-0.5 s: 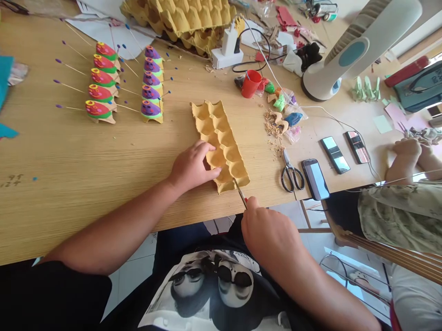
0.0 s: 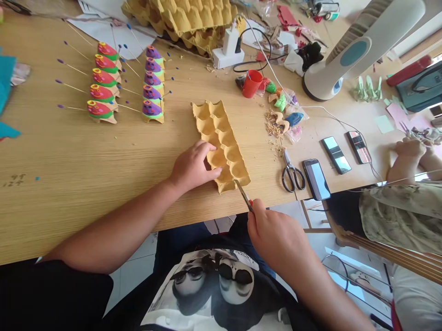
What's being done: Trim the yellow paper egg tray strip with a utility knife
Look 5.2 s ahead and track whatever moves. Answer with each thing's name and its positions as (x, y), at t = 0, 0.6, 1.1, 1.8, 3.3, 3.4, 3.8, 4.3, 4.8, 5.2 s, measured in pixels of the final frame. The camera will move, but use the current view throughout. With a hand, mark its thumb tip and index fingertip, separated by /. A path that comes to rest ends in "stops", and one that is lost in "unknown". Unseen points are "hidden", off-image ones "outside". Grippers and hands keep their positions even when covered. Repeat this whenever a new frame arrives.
red utility knife: (247, 200) (247, 201) (246, 200) (243, 202) (242, 194) (241, 191) (241, 191) (244, 197) stops
right hand: (258, 215)/(257, 215) (256, 214)/(257, 215) (255, 211)/(256, 214) (247, 213)/(247, 213) (248, 204)/(251, 211) (247, 204)/(250, 211) (248, 205)/(251, 211) (249, 207)/(252, 213) stops

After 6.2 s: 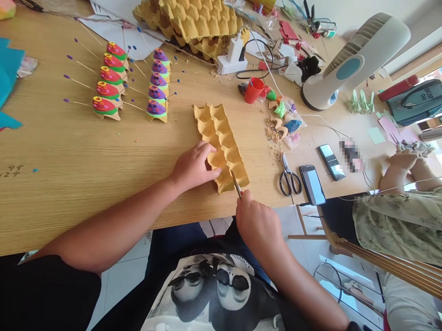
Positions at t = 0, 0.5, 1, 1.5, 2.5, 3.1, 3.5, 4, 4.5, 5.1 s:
red utility knife: (239, 190) (241, 196) (243, 199) (240, 195) (244, 201) (242, 197) (242, 196) (242, 194) (239, 191) (242, 199)
right hand: (244, 204)/(247, 209) (246, 208)/(248, 212) (247, 209)/(249, 215) (246, 207)/(247, 212) (247, 212)/(250, 216) (247, 209)/(248, 216) (246, 206)/(248, 211) (245, 203)/(249, 201) (246, 204)/(249, 210) (247, 208)/(249, 213)

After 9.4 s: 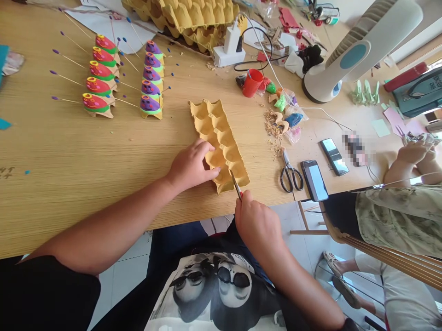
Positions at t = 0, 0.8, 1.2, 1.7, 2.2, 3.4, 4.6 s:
red utility knife: (238, 190) (239, 189) (238, 190) (245, 203) (245, 203) (252, 207) (240, 190)
right hand: (244, 204)/(247, 210) (243, 202)/(247, 208) (244, 203)/(246, 210) (250, 215)/(253, 221) (249, 213)/(253, 219) (253, 218)/(252, 201) (248, 218)/(243, 191)

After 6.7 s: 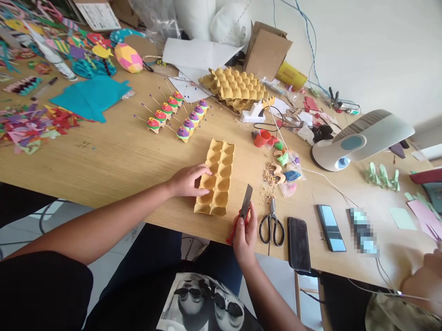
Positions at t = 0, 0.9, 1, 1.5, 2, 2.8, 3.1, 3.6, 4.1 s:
red utility knife: (242, 213) (246, 213) (247, 213) (247, 212) (226, 219) (219, 229) (221, 216) (221, 210) (222, 208)
left hand: (208, 190)/(211, 177) (206, 208)/(215, 192) (208, 206)/(217, 192) (211, 207)/(217, 196) (211, 205)/(212, 199) (212, 205)/(212, 199) (212, 205)/(212, 201) (212, 208)/(213, 200) (213, 204)/(210, 204)
right hand: (232, 223)/(234, 201) (243, 220)/(255, 204) (243, 219)/(255, 204) (244, 218)/(256, 203) (222, 232)/(230, 211) (215, 245)/(223, 221) (213, 242)/(222, 218) (214, 237)/(222, 213) (214, 237)/(222, 214)

